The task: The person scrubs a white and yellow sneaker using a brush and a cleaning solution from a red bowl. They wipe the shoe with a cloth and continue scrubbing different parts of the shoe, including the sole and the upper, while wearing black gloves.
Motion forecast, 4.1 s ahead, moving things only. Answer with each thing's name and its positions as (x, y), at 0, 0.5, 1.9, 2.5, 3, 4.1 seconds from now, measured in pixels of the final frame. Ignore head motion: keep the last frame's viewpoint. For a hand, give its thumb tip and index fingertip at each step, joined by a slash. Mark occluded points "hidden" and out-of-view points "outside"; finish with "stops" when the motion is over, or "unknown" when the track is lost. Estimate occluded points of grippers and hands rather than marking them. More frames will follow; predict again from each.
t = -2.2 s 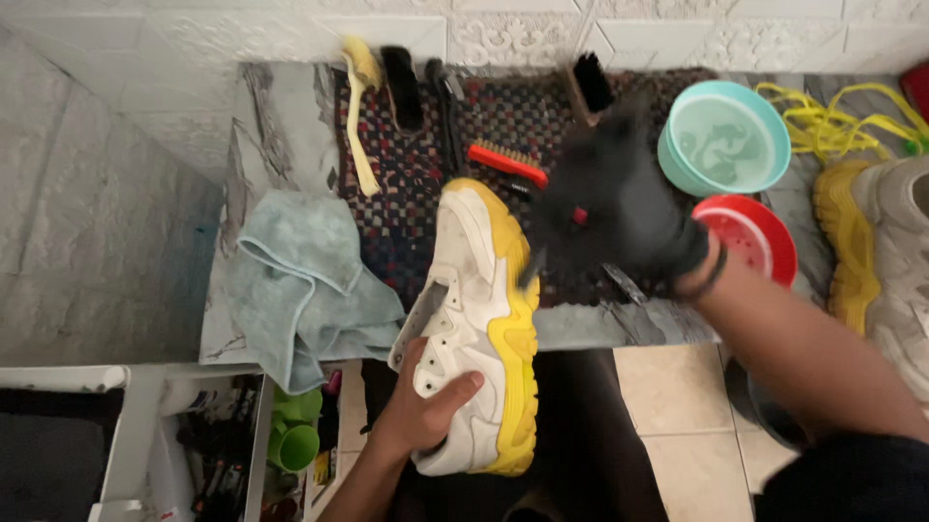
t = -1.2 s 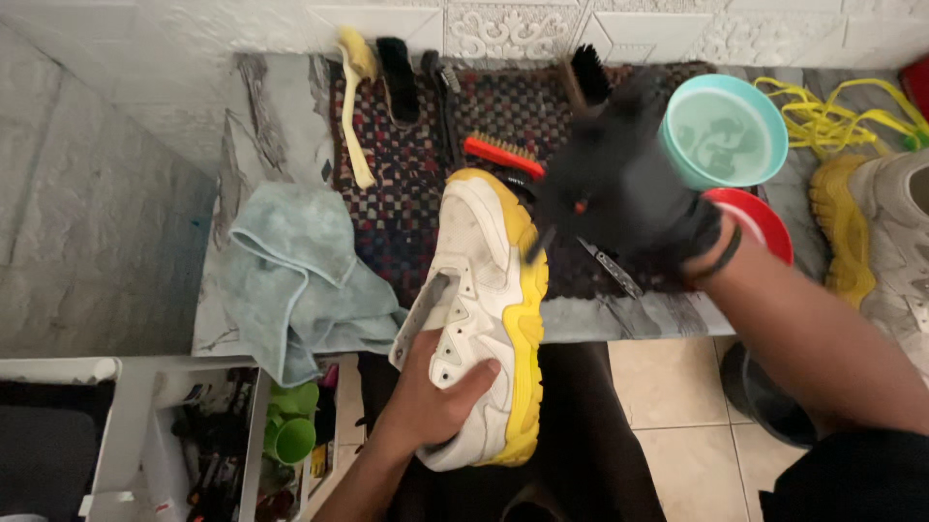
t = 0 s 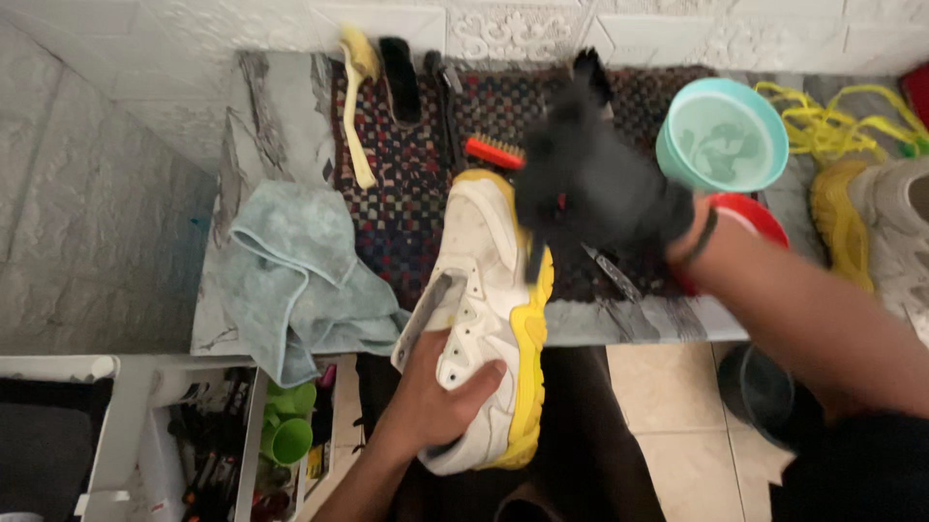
small black toothbrush-style brush: (539, 249) (543, 232) (741, 165) (760, 256) (666, 259) (537, 222)
left hand: (503, 367)/(507, 359) (500, 366)/(506, 359) (475, 373)/(469, 339) (473, 374)/(468, 343) (480, 372)/(478, 342) (485, 373)/(485, 355)
right hand: (529, 209)/(537, 215) (550, 174)/(566, 191) (763, 190)/(756, 171) (781, 287)/(772, 259) (700, 253)/(701, 274) (538, 188)/(573, 215)

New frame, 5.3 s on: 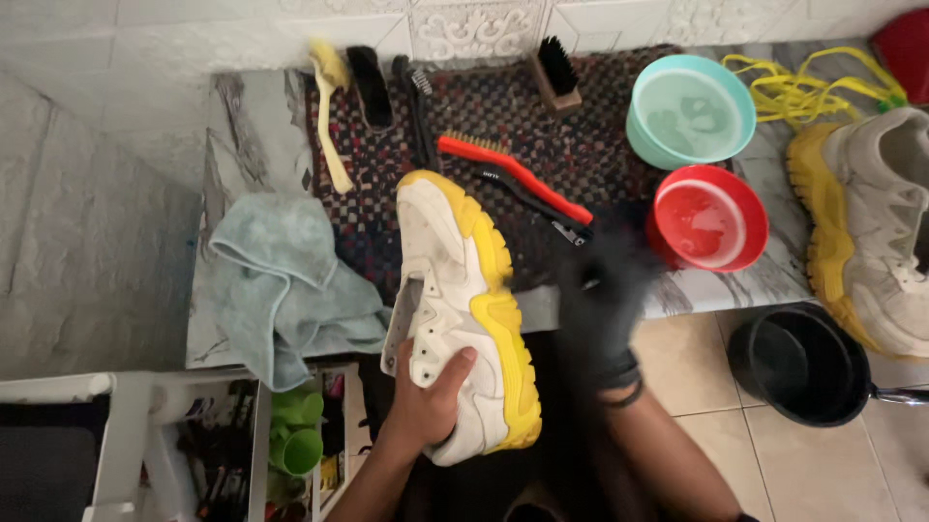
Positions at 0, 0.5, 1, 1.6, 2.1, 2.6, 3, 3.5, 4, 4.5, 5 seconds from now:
small black toothbrush-style brush: (552, 276) (563, 267) (542, 263) (526, 280) (716, 178) (740, 144) (738, 210) (534, 197) (509, 207) (511, 183) (501, 172)
left hand: (466, 367)/(466, 347) (467, 359)/(467, 328) (453, 362)/(450, 321) (452, 362)/(443, 322) (456, 362)/(452, 314) (478, 351)/(478, 338) (491, 347)/(498, 334) (480, 352)/(480, 324) (478, 346)/(491, 342) (481, 347)/(491, 343) (482, 345)/(495, 328)
right hand: (583, 249)/(585, 281) (587, 251)/(592, 281) (551, 246)/(562, 275) (542, 247)/(558, 285) (731, 212)/(720, 185) (779, 182)/(755, 154) (781, 246)/(757, 214) (535, 150)/(585, 168) (501, 161)/(549, 179) (518, 138)/(552, 157) (505, 132)/(535, 160)

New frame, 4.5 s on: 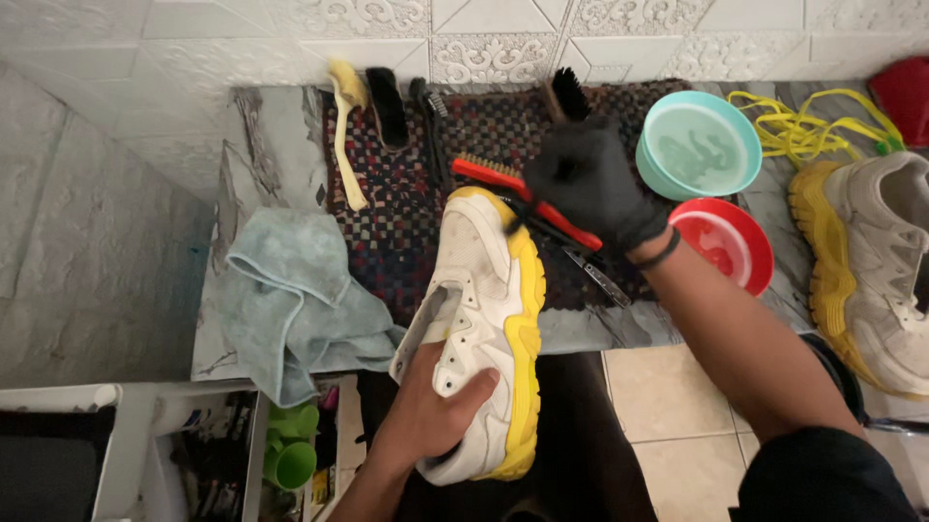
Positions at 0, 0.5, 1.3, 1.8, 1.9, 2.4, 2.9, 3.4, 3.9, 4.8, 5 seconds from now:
white and yellow sneaker: (482, 334) (481, 331) (482, 339) (484, 342) (484, 335) (476, 336) (471, 339) (471, 337) (462, 347) (483, 343) (485, 347)
small black toothbrush-style brush: (525, 213) (516, 203) (528, 248) (547, 234) (535, 239) (530, 248) (530, 241) (709, 154) (716, 251) (542, 318) (577, 305)
left hand: (493, 377)/(502, 372) (493, 375)/(506, 357) (495, 378)/(498, 383) (498, 379)/(507, 371) (499, 376)/(508, 373) (481, 376)/(490, 348) (473, 379)/(479, 345) (469, 381)/(466, 334) (438, 384)/(452, 362) (472, 396)/(475, 354) (474, 394)/(476, 350)
right hand: (533, 170)/(566, 191) (521, 165)/(550, 193) (547, 193)/(574, 217) (576, 197)/(599, 225) (560, 218)/(576, 228) (564, 204)/(574, 229) (556, 199)/(577, 235) (731, 188)/(720, 168) (749, 275)/(738, 252) (587, 278)/(602, 314) (602, 268)/(612, 305)

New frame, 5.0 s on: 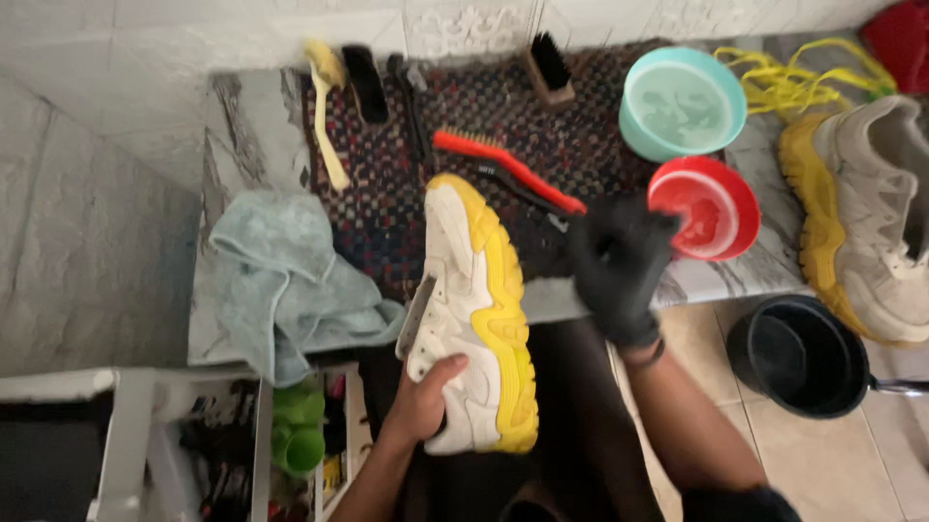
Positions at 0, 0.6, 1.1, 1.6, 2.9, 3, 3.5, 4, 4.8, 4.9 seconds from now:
white and yellow sneaker: (473, 316) (473, 316) (473, 316) (457, 314) (449, 314) (450, 325) (451, 317) (453, 316) stops
small black toothbrush-style brush: (557, 265) (535, 279) (539, 272) (521, 242) (482, 226) (494, 225) (480, 261) (492, 228) (724, 121) (715, 130)
left hand: (464, 362)/(465, 320) (465, 363)/(467, 319) (466, 365)/(466, 325) (438, 359)/(437, 330) (423, 346)/(440, 312) (421, 346)/(437, 313) (422, 348)/(438, 313) (424, 347)/(440, 317) (430, 349)/(441, 317) (441, 352)/(445, 316)
right hand: (581, 227)/(591, 262) (580, 231)/(584, 249) (563, 226)/(579, 267) (544, 225)/(557, 258) (502, 208)/(525, 245) (513, 187)/(536, 223) (503, 216)/(521, 255) (502, 211)/(510, 236) (747, 160)/(733, 134) (747, 159)/(731, 138)

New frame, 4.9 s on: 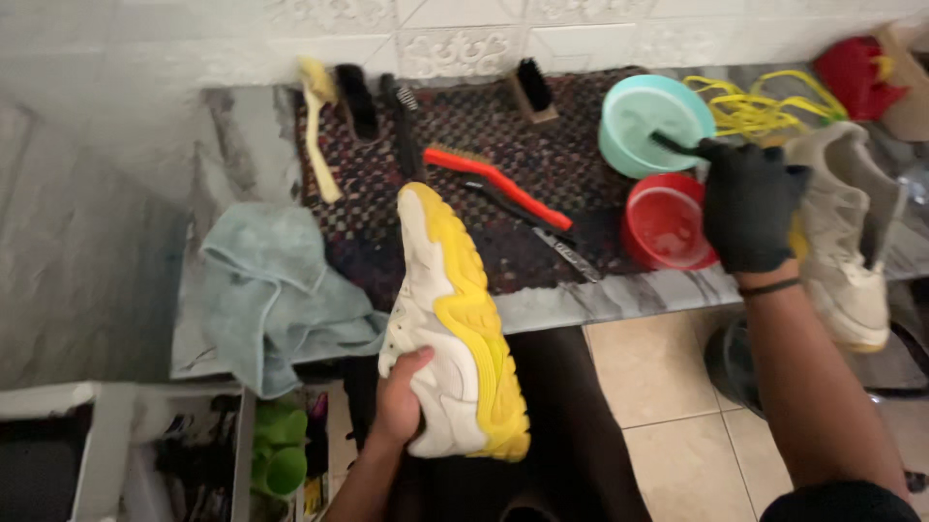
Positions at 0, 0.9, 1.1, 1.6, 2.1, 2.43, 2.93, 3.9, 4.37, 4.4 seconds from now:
small black toothbrush-style brush: (688, 151) (605, 225) (541, 224) (502, 220) (488, 191) (489, 200) (479, 189) (502, 190) (527, 158) (515, 174)
left hand: (432, 362)/(435, 327) (426, 349)/(420, 331) (433, 348)/(426, 345) (443, 346)/(442, 348) (440, 338)/(444, 356) (446, 340)/(448, 357) (447, 347)/(441, 362) (455, 346)/(455, 354) (465, 350)/(452, 366) (465, 349)/(453, 367)
right hand: (718, 178)/(702, 159) (635, 224)/(644, 222) (544, 181)/(588, 197) (499, 173)/(534, 193) (498, 154)/(519, 175) (495, 154)/(512, 177) (502, 145)/(510, 161) (525, 140)/(552, 169) (518, 95)/(550, 147) (513, 120)/(544, 162)

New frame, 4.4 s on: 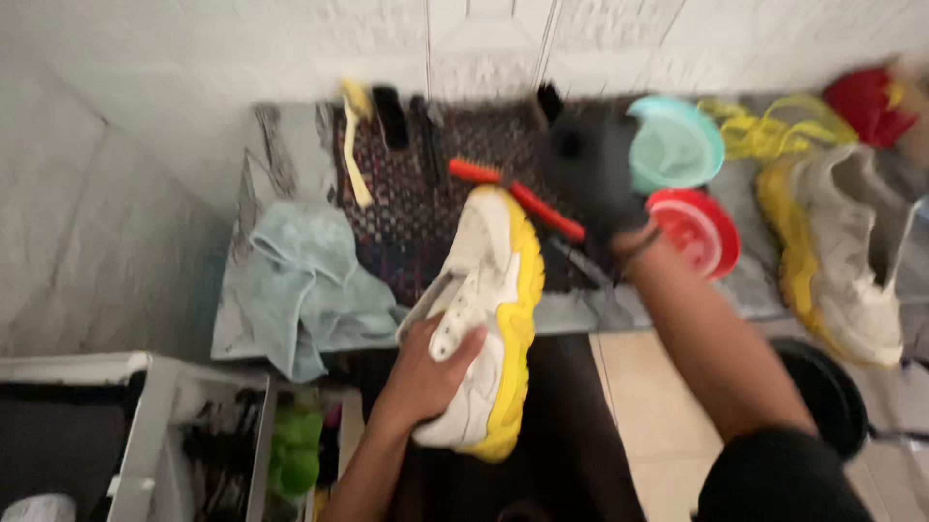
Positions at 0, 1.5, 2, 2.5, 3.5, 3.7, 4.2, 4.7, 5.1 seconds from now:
white and yellow sneaker: (480, 322) (486, 308) (490, 302) (493, 303) (494, 306) (495, 308) stops
small black toothbrush-style brush: (537, 177) (563, 176) (563, 183) (545, 202) (539, 185) (546, 202) (543, 222) (537, 241) (582, 178)
left hand: (484, 336)/(472, 353) (492, 331)/(494, 335) (497, 328)/(494, 338) (507, 329)/(510, 331) (507, 330)/(507, 330) (507, 332)/(501, 343) (505, 331)/(503, 338) (510, 335)/(497, 352) (499, 340)/(496, 348)
right hand: (537, 128)/(564, 167) (577, 157)/(597, 185) (585, 169)/(594, 189) (547, 163)/(567, 180) (554, 161)/(553, 176) (544, 166)/(571, 184) (546, 188)/(551, 199) (542, 193)/(559, 207) (587, 163)/(602, 175)

